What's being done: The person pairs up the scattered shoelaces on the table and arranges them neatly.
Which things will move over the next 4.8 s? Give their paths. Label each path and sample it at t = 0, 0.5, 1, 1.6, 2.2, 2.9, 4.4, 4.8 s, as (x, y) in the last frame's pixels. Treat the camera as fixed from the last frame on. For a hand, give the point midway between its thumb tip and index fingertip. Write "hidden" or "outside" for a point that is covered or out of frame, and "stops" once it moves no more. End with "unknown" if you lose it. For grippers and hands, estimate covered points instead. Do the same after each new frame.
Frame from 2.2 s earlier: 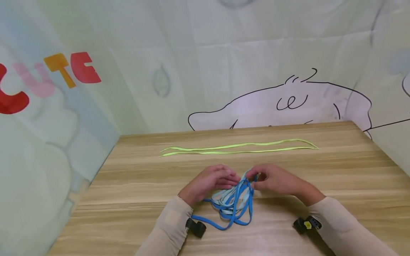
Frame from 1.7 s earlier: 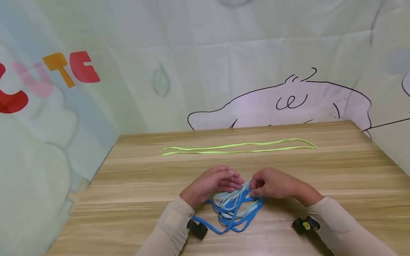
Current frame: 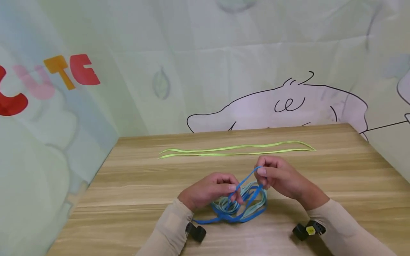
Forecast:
blue shoelace: (251, 174) (251, 167) (248, 163) (244, 165) (241, 166) (234, 163) (241, 152) (241, 152)
left hand: (229, 190) (214, 175) (207, 166) (198, 161) (192, 160) (180, 154) (176, 152) (177, 153)
right hand: (252, 172) (255, 168) (258, 167) (259, 170) (259, 172) (261, 172) (283, 154) (284, 154)

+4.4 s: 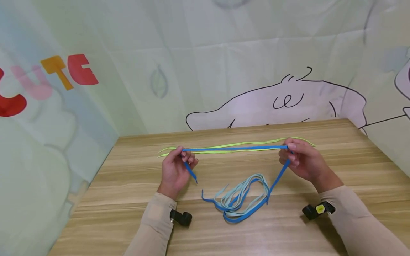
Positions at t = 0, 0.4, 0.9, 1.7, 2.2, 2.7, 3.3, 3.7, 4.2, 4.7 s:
blue shoelace: (240, 149) (240, 149) (240, 154) (235, 150) (235, 149) (236, 147) (236, 150) (237, 153) (235, 156) (234, 158)
left hand: (175, 150) (176, 151) (174, 151) (168, 150) (170, 150) (167, 149) (167, 154) (167, 155) (163, 156) (160, 155)
right hand: (281, 150) (283, 150) (282, 150) (279, 145) (284, 142) (289, 140) (291, 142) (293, 145) (291, 147) (290, 147)

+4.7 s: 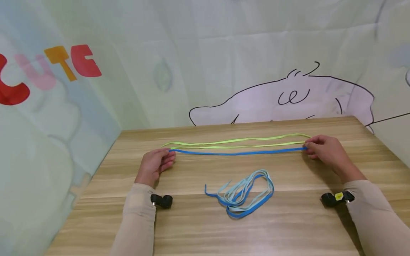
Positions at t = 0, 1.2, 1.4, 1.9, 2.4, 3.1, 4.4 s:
blue shoelace: (250, 210) (250, 210) (250, 210) (250, 210) (256, 211) (254, 179) (254, 162)
left hand: (162, 150) (150, 143) (146, 143) (167, 142) (194, 148) (228, 159) (223, 166)
right hand: (295, 144) (286, 143) (269, 153) (257, 176) (260, 182) (253, 169) (257, 159)

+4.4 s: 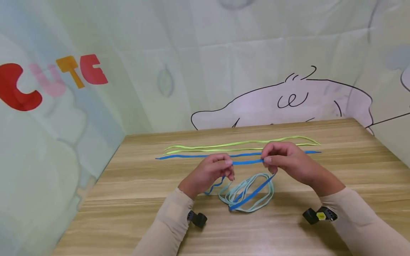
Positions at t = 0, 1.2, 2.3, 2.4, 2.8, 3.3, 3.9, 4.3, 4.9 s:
blue shoelace: (253, 162) (250, 160) (256, 143) (256, 142) (256, 140) (255, 139) (254, 139) stops
left hand: (223, 166) (208, 157) (202, 153) (203, 153) (201, 151) (198, 151) (194, 149) (193, 149) (182, 146)
right hand: (256, 159) (263, 164) (290, 134) (291, 131) (294, 125) (294, 126) (295, 126) stops

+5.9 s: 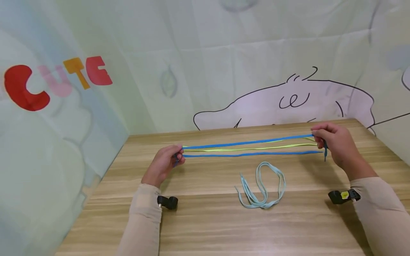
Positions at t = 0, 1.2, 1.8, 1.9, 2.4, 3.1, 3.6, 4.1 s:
blue shoelace: (249, 142) (244, 156) (244, 160) stops
left hand: (176, 149) (171, 156) (170, 156) (170, 156) (168, 156) (163, 154) (162, 151) (176, 151)
right hand: (302, 130) (299, 145) (299, 147) (299, 147) (299, 149) (302, 149) (299, 146) (270, 159)

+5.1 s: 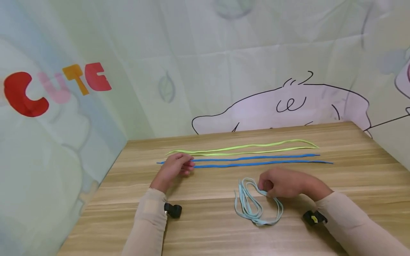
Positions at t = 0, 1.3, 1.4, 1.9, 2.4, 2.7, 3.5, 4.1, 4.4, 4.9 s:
pair of pale blue shoelaces: (257, 205) (253, 216) (253, 216) (253, 215) (253, 214) (253, 214) (257, 208) (262, 201) stops
left hand: (185, 157) (189, 157) (189, 157) (189, 158) (189, 158) (190, 158) (194, 158) (212, 161) (230, 169) (245, 181)
right hand: (256, 192) (249, 206) (249, 205) (248, 202) (247, 199) (248, 195) (252, 176) (260, 168) (262, 167) (264, 168)

